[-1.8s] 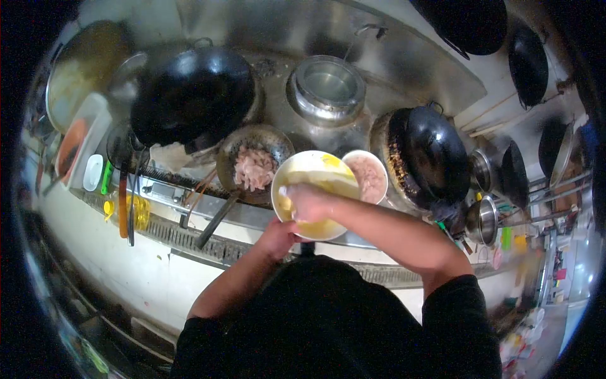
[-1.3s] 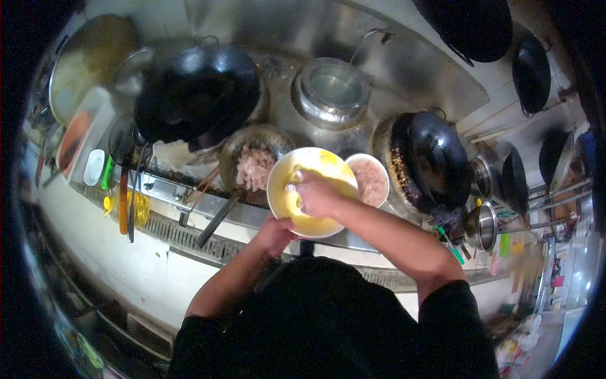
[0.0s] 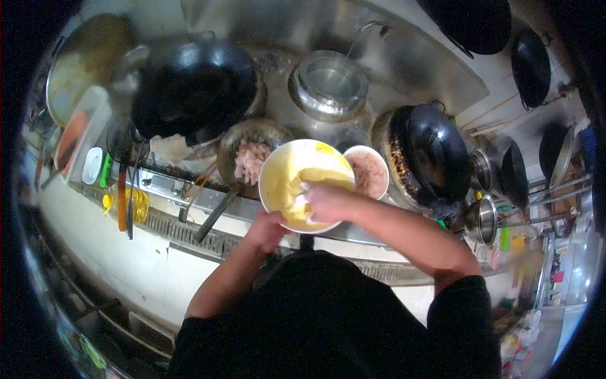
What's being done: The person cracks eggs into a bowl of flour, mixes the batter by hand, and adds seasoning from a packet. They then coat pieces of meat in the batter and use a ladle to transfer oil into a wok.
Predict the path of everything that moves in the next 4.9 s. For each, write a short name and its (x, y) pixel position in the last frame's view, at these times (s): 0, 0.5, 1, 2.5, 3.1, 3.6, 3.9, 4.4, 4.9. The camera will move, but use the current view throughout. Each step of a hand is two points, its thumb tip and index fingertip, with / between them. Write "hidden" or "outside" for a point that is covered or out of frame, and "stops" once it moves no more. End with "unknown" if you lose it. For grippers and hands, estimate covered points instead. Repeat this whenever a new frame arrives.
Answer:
white bowl of yellow batter: (307, 186) (316, 187) (311, 184) (316, 186) (311, 184) (314, 184) (317, 188) (321, 193) (317, 187)
left hand: (286, 218)/(293, 199) (294, 219)/(302, 201) (289, 216)/(295, 197) (293, 216)/(299, 199) (292, 217)/(298, 199) (292, 216)/(298, 197) (293, 218)/(299, 200) (302, 224)/(306, 206) (295, 220)/(300, 200)
right hand: (315, 209)/(306, 194) (319, 180)/(310, 172) (307, 200)/(295, 180) (310, 182)/(301, 171) (319, 185)/(315, 177) (307, 193)/(296, 185) (304, 189)/(294, 180) (323, 189)/(316, 183) (308, 190)/(302, 188)

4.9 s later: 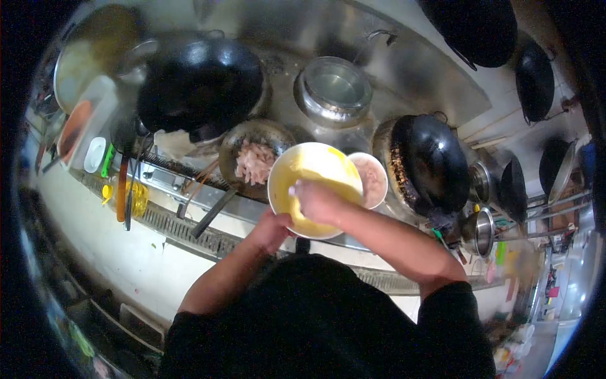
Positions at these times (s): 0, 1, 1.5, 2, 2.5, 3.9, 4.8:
left hand: (292, 221)/(298, 202) (295, 220)/(300, 202) (292, 211)/(293, 193) (294, 213)/(299, 197) (299, 220)/(306, 204) (303, 228)/(310, 208) (299, 216)/(299, 194)
right hand: (307, 192)/(301, 191) (302, 196)/(297, 176) (341, 167)/(345, 158) (320, 182)/(325, 180) (311, 204)/(310, 189) (323, 199)/(321, 188) (311, 201)/(313, 194)

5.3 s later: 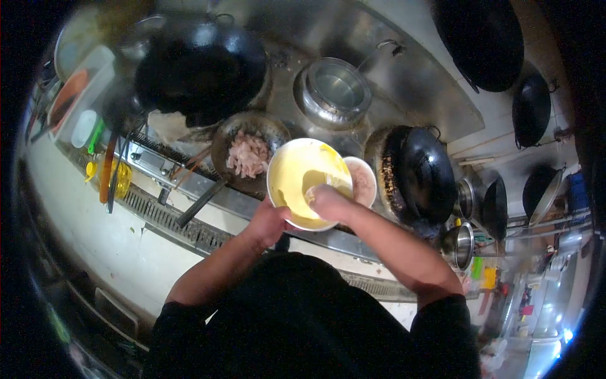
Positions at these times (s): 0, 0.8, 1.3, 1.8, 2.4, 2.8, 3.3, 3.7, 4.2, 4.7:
white bowl of yellow batter: (310, 185) (306, 184) (311, 191) (313, 188) (324, 197) (318, 197) (312, 199) (308, 187) (305, 178) (322, 195)
left hand: (292, 212)/(294, 191) (284, 211)/(290, 194) (290, 219)/(298, 202) (293, 218)/(299, 198) (306, 233)/(311, 208) (296, 228)/(304, 205) (280, 218)/(293, 204) (285, 216)/(295, 201) (294, 217)/(295, 195) (302, 227)/(310, 211)
right hand: (312, 201)/(310, 198) (305, 208)/(301, 193) (311, 186)/(309, 168) (302, 200)/(296, 175) (314, 176)/(321, 168) (296, 206)/(297, 203) (329, 231)/(320, 231) (331, 187)/(329, 184) (329, 179)/(318, 177) (319, 174)/(321, 171)

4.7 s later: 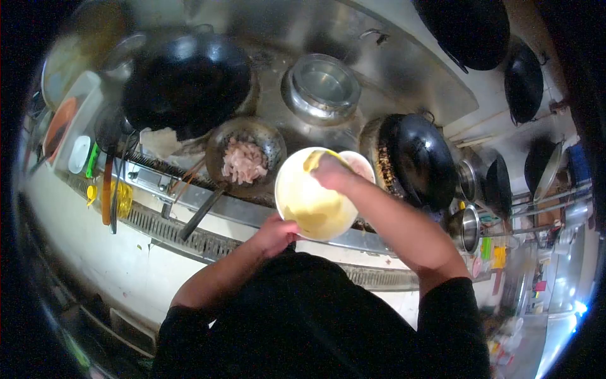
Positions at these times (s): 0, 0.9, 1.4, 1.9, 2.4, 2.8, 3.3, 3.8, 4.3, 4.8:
white bowl of yellow batter: (317, 193) (313, 185) (315, 186) (309, 184) stops
left hand: (300, 227)/(307, 211) (293, 214)/(299, 197) (297, 218)/(301, 200) (292, 214)/(299, 197) (288, 212)/(295, 193) (287, 214)/(294, 195) (291, 209)/(297, 194) (290, 213)/(297, 196) (289, 205)/(296, 192) (292, 212)/(298, 196)
right hand: (313, 172)/(315, 170) (324, 182)/(334, 175) (313, 181)/(317, 169) (328, 160)/(319, 160) (317, 184)/(318, 167) (313, 179)/(316, 166) (307, 170)/(314, 163) (309, 171)/(316, 162) (313, 167)/(317, 164) (303, 161)/(305, 161)

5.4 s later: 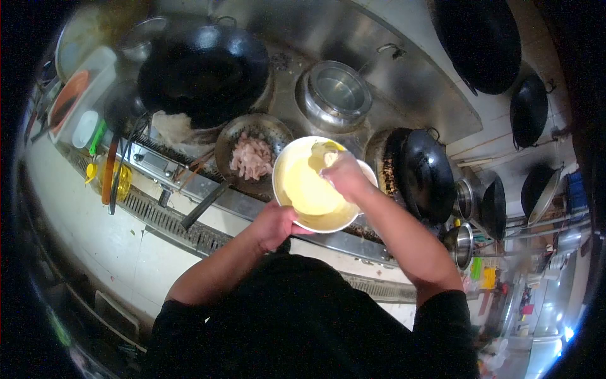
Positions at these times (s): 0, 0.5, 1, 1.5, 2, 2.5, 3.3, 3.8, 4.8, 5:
white bowl of yellow batter: (317, 185) (313, 182) (313, 180) (314, 181) (311, 182) (311, 182) (292, 177) (277, 157) (266, 145) (264, 147)
left hand: (301, 209)/(308, 195) (298, 210)/(304, 191) (297, 208)/(304, 192) (298, 206)/(305, 192) (295, 207)/(303, 191) (295, 206)/(303, 191) (271, 208)/(279, 189) (255, 192)/(262, 177) (258, 176)/(256, 162) (256, 176)/(254, 163)
right hand: (321, 174)/(324, 163) (326, 173)/(320, 170) (323, 168)/(325, 171) (315, 174)/(325, 165) (319, 175)/(324, 165) (326, 180)/(331, 176) (312, 166)/(308, 168) (362, 108)/(363, 119) (341, 112)/(342, 112) (341, 116)/(342, 113)

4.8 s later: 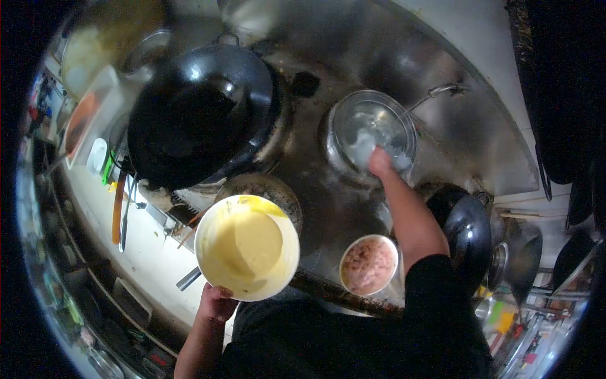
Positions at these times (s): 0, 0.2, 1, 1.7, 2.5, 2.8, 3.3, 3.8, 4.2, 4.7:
white bowl of yellow batter: (247, 247) (244, 249) (210, 259) (171, 280) (144, 261) (144, 268) (136, 281) (135, 284) (134, 281) (135, 278)
left hand: (229, 294)/(235, 266) (227, 294)/(233, 266) (200, 306)/(202, 278) (164, 321)/(167, 296) (135, 298)/(141, 276) (141, 305)/(150, 287) (143, 314)/(145, 293) (141, 314)/(144, 295) (140, 312)/(140, 288) (143, 312)/(138, 283)
right hand: (376, 158)/(377, 157) (376, 161)/(378, 157) (355, 177)/(361, 168) (244, 235)/(238, 215) (253, 221)/(254, 204) (262, 217)/(253, 215) (246, 218)/(242, 212) (282, 201)/(278, 196) (245, 238)/(240, 219) (238, 229)/(239, 214)

